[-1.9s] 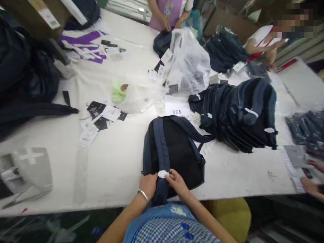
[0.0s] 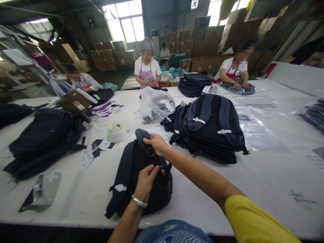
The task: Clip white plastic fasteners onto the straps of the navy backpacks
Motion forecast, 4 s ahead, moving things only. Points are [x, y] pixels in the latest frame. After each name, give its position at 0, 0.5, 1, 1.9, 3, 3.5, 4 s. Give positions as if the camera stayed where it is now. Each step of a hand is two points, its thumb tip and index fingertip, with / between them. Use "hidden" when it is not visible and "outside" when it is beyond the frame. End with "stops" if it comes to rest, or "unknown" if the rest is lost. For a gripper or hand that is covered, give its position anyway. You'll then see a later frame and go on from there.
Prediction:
navy backpack: [142, 179] [143, 176] [142, 174] [131, 174] [137, 174] stops
left hand: [161, 167]/[163, 171] [163, 179]/[165, 183] [162, 179]/[162, 180] [160, 171]/[162, 169] [162, 170]/[162, 169] [163, 170]/[164, 167] [157, 172]/[158, 173]
right hand: [142, 138]/[143, 135] [137, 134]/[140, 129] [136, 137]/[139, 135] [137, 138]/[139, 137] [162, 176]/[164, 175] [166, 172]/[166, 174] [158, 177]/[158, 177]

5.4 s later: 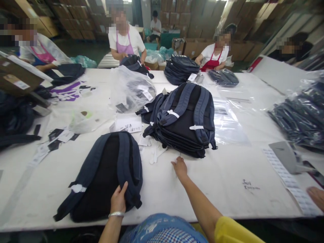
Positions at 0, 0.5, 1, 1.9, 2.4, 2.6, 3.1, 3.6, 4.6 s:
navy backpack: [106, 175] [107, 175] [105, 182] [107, 181] [105, 182] [106, 181] stops
white plastic fastener: hidden [169, 166] [154, 175] [118, 195] [118, 200] [116, 201] [112, 196] [112, 195] [119, 194]
left hand: [128, 182]/[127, 179] [127, 182]/[126, 179] [128, 188]/[128, 184] [126, 191]/[119, 195] [124, 193]/[122, 192] [124, 192]/[121, 193] [122, 193]/[118, 192] [124, 192]/[121, 189] [116, 195]/[118, 192]
right hand: [175, 162]/[177, 159] [170, 167]/[169, 170] [132, 196]/[132, 197] [130, 197]/[125, 191] [131, 191]/[134, 185] [128, 193]/[129, 189] [128, 191]/[131, 189] [126, 189]/[126, 189] [121, 193]/[120, 192]

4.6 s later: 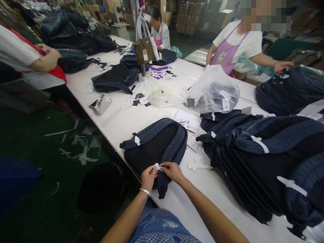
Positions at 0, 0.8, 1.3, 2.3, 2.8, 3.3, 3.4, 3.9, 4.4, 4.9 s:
white plastic fastener: [158, 167] [160, 168] [162, 168] [163, 169] [169, 172] [170, 169] [172, 167] [188, 159] [189, 159] [191, 164]
white plastic fastener: [137, 140] [137, 140] [137, 140] [137, 140] [137, 140] [139, 138] [140, 136] [139, 130] [141, 136] [141, 141]
left hand: [158, 166]/[157, 165] [161, 169]/[160, 167] [161, 168]/[161, 169] [160, 167]/[160, 165] [153, 166]/[155, 164] [138, 166]/[148, 161] [139, 162]/[149, 160] [145, 148]/[150, 147] [153, 162]/[164, 155] [167, 170]/[174, 164]
right hand: [161, 168]/[159, 167] [162, 167]/[162, 166] [164, 169]/[164, 171] [170, 173]/[172, 169] [177, 184]/[179, 177] [153, 182]/[155, 165] [158, 179]/[157, 163] [169, 167]/[180, 160] [167, 170]/[184, 179] [173, 179]/[179, 177]

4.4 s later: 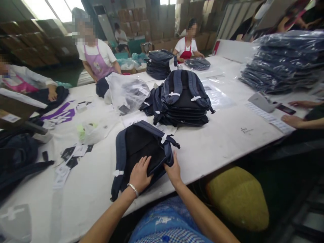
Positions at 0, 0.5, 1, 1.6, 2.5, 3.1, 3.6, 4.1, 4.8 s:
navy backpack: [142, 157] [144, 158] [146, 156] [148, 161] [151, 164] [142, 177] [139, 179] [136, 180] [135, 182]
white plastic fastener: [164, 138] [167, 139] [167, 140] [171, 156] [170, 161] [164, 171] [160, 172] [159, 174] [157, 175]
white plastic fastener: [118, 173] [125, 174] [131, 175] [129, 171] [116, 174] [110, 177] [107, 178] [107, 185] [106, 186]
left hand: [151, 172]/[151, 157] [162, 161]/[162, 152] [168, 156]/[169, 150] [162, 184]/[173, 172] [125, 195]/[113, 190] [130, 192]/[114, 184] [120, 192]/[120, 187] [115, 198]/[118, 196] [121, 200]/[116, 192]
right hand: [163, 161]/[175, 151] [171, 159]/[172, 154] [170, 161]/[174, 153] [184, 169]/[181, 167] [163, 187]/[154, 180] [157, 182]/[155, 173] [159, 181]/[156, 173] [166, 188]/[155, 185] [157, 187]/[154, 179]

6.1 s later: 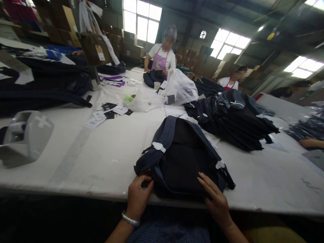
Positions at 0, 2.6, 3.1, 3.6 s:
navy backpack: [185, 157] [178, 160] [216, 112] [261, 95]
white plastic fastener: [220, 165] [199, 175] [242, 130] [277, 100]
white plastic fastener: [158, 146] [161, 171] [212, 122] [246, 89]
right hand: [207, 192]/[199, 178] [211, 177]/[218, 168] [260, 132]/[258, 127] [282, 106]/[284, 111]

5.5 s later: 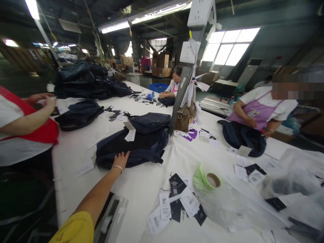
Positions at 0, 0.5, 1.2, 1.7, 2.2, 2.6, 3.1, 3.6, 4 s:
navy backpack: [131, 147] [120, 148] hidden outside hidden hidden hidden hidden hidden
left hand: [123, 160]/[128, 151] [111, 136]/[123, 127] outside outside unknown

